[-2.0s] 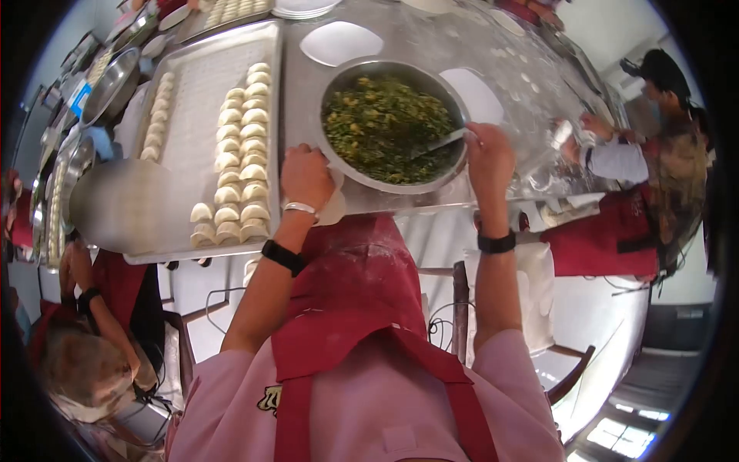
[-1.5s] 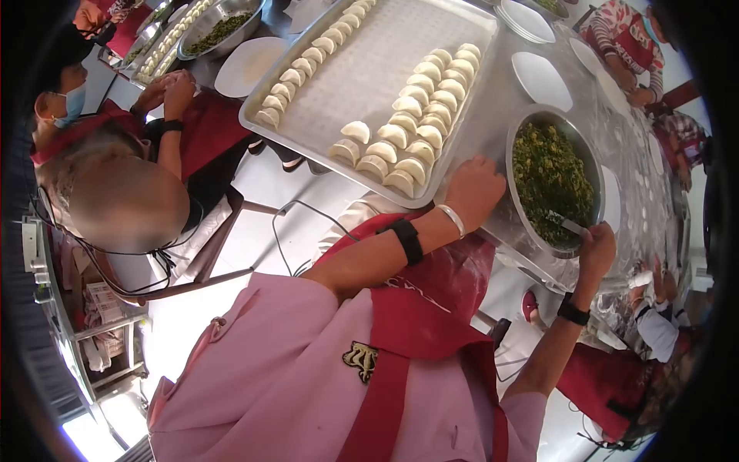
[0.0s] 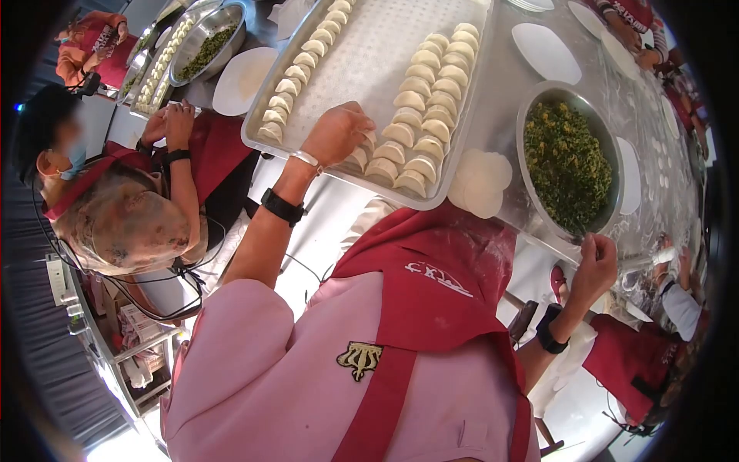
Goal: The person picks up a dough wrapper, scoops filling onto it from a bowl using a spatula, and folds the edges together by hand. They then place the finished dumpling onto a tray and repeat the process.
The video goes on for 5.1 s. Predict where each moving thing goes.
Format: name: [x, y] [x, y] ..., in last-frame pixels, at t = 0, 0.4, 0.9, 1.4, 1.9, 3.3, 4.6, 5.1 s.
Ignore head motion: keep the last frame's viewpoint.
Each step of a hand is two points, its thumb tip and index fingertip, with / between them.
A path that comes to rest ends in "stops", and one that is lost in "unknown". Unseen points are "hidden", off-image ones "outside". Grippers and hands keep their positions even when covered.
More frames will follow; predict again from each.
metal filling spatula: [576, 240] [575, 241] [583, 233] [586, 222] [635, 219] [574, 165] [571, 178] [571, 172]
round dough wrapper (dumpling): [487, 172] [487, 172] [487, 172] hidden hidden [498, 209] [504, 192] [504, 154]
left hand: [361, 138]/[372, 127] [358, 138]/[370, 126] [474, 203]/[486, 188] [500, 174]/[502, 164] [505, 179]/[508, 173] [504, 190]/[518, 193] [510, 176]/[521, 177] [506, 142]/[516, 136]
right hand: [590, 239]/[592, 238] [589, 238]/[592, 237] [586, 231]/[591, 225] [585, 223]/[589, 216] [638, 232]/[641, 229] [572, 163]/[573, 160] [584, 179]/[580, 176] [588, 180]/[582, 176]

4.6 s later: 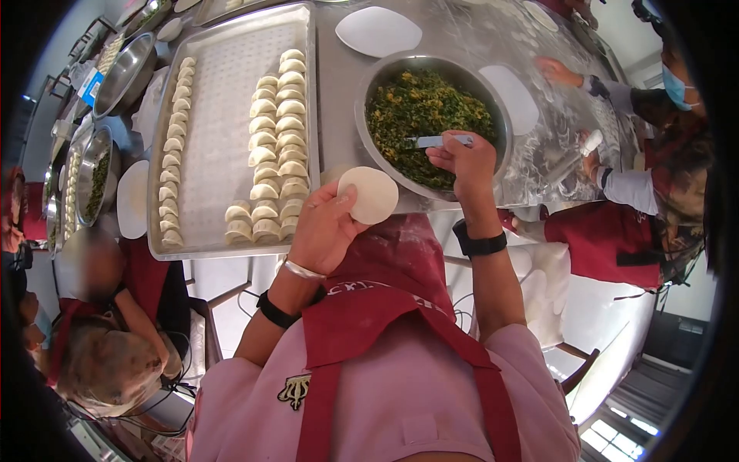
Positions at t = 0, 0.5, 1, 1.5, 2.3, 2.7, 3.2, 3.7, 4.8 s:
metal filling spatula: [432, 142] [430, 135] [443, 133] [425, 142] [426, 154] [425, 155] [417, 190] hidden hidden
round dough wrapper (dumpling): [367, 195] [352, 162] [388, 135] [369, 141] [375, 164] [377, 167] [387, 170] [406, 182] [397, 157]
left hand: [353, 185]/[369, 176] [335, 156]/[349, 142] [370, 125]/[386, 110] [342, 123]/[372, 116] [346, 140]/[379, 138] [347, 146]/[381, 142] [357, 147]/[390, 145] [393, 171]/[414, 156] [392, 166]/[387, 136]
right hand: [448, 134]/[444, 133] [454, 132]/[448, 131] [469, 136]/[464, 131] [465, 151]/[459, 141] [466, 143]/[457, 140] [464, 147]/[456, 144] [430, 206]/[431, 189] [422, 197]/[425, 185] [412, 169]/[418, 146]

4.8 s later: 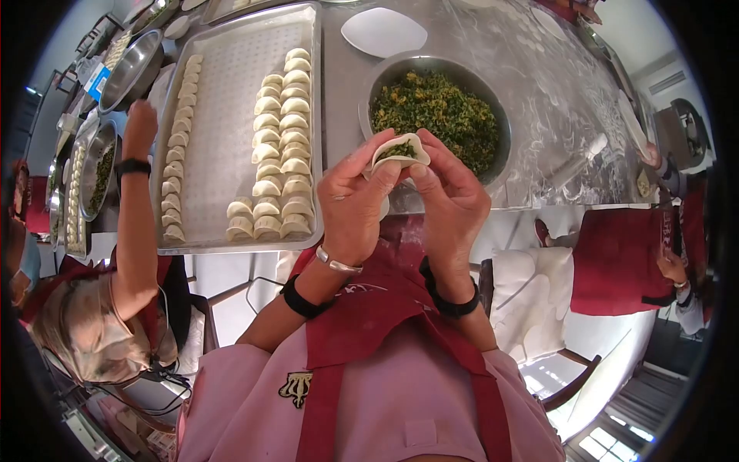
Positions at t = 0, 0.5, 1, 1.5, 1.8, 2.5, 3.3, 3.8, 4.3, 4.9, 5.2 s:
round dough wrapper (dumpling): [400, 154] [400, 162] [401, 169] [403, 179] [396, 185] [410, 172] [404, 185] [407, 195] [406, 200] [410, 201] [395, 206]
left hand: [394, 162]/[389, 132] [400, 175]/[397, 144] [400, 179]/[400, 149] [397, 188]/[402, 157] [390, 194]/[399, 161] [403, 192]/[403, 153] [401, 196]/[406, 156] [402, 206]/[407, 163] [404, 209]/[407, 165] [409, 216]/[413, 179] [407, 219]/[409, 183]
right hand: [414, 166]/[421, 143] [419, 167]/[421, 152] [409, 178]/[413, 161] [409, 186]/[413, 158] [404, 193]/[402, 176] [421, 176]/[421, 161] [403, 189]/[408, 168] [400, 200]/[402, 174] [399, 201]/[402, 171] [396, 207]/[399, 180] [394, 212]/[393, 183]

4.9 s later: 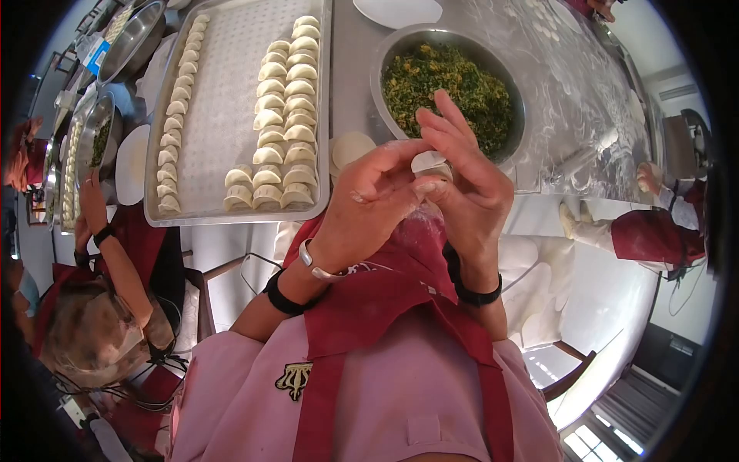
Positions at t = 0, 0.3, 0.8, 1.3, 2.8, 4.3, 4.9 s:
round dough wrapper (dumpling): [428, 169] [411, 173] [421, 164] [427, 160] [412, 185] [420, 187] [425, 195]
left hand: [426, 186]/[431, 146] [423, 189]/[427, 150] [389, 154]/[417, 146] [405, 158]/[427, 124] [386, 149]/[429, 156] [412, 186]/[426, 169] [414, 188]/[428, 169]
right hand: [415, 173]/[420, 144] [410, 180]/[411, 148] [424, 157]/[419, 127] [432, 160]/[442, 123] [409, 186]/[407, 177] [413, 173]/[415, 157] [426, 176]/[425, 155]

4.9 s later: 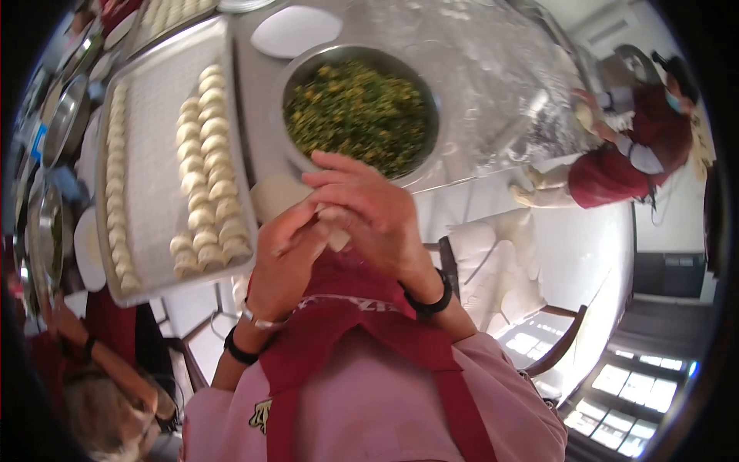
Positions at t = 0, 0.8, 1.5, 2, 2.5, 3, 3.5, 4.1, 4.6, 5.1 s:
round dough wrapper (dumpling): [334, 229] [357, 208] [378, 208] [363, 214] [349, 228] [344, 221] [329, 215] [319, 218] [321, 206] [315, 203]
left hand: [322, 224]/[334, 200] [351, 211]/[358, 189] [366, 214]/[371, 175] [356, 221]/[358, 185] [344, 226]/[353, 210] [345, 226]/[341, 186] [336, 221]/[330, 180] [294, 200]/[325, 181] [303, 212]/[322, 176] [294, 210]/[314, 170]
right hand: [329, 211]/[319, 193] [506, 161]/[516, 159] [518, 154]/[515, 160] [350, 219]/[348, 189] [335, 215]/[334, 203] [334, 221]/[331, 194] [327, 215]/[321, 190] [317, 218]/[309, 190] [316, 200]/[307, 171] [326, 205]/[326, 175]

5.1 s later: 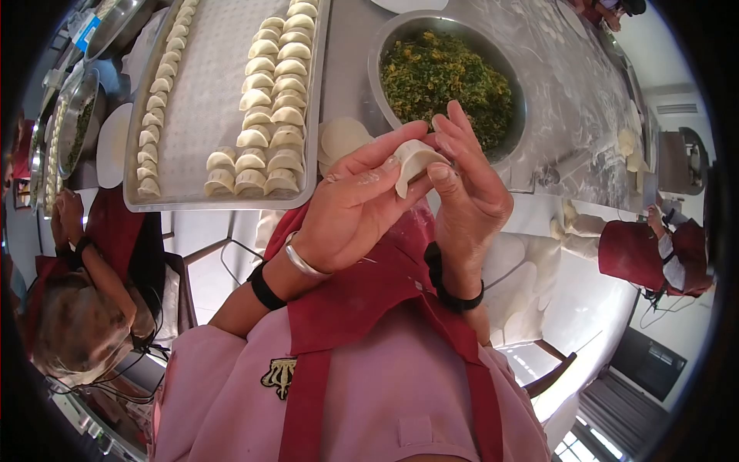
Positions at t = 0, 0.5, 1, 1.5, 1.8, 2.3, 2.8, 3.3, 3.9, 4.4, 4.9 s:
round dough wrapper (dumpling): [417, 161] [409, 165] [397, 183] [396, 198] [402, 207] [408, 186] [392, 213] [377, 215] [356, 190] [339, 164] [210, 129]
left hand: [396, 159]/[420, 126] [392, 160]/[421, 130] [379, 156]/[420, 150] [387, 155]/[429, 161] [395, 158]/[431, 166] [387, 167]/[420, 162] [379, 185]/[407, 188] [351, 173]/[393, 183] [333, 162]/[373, 154] [315, 164]/[343, 142] [209, 134]/[213, 114]
right hand: [427, 166]/[441, 136] [421, 163]/[427, 143] [407, 181]/[410, 160] [403, 192]/[402, 179] [404, 203]/[402, 190] [408, 172]/[406, 163] [390, 185]/[390, 180] [364, 199]/[364, 180] [358, 181]/[353, 151] [344, 162]/[347, 118] [383, 169]/[378, 148]

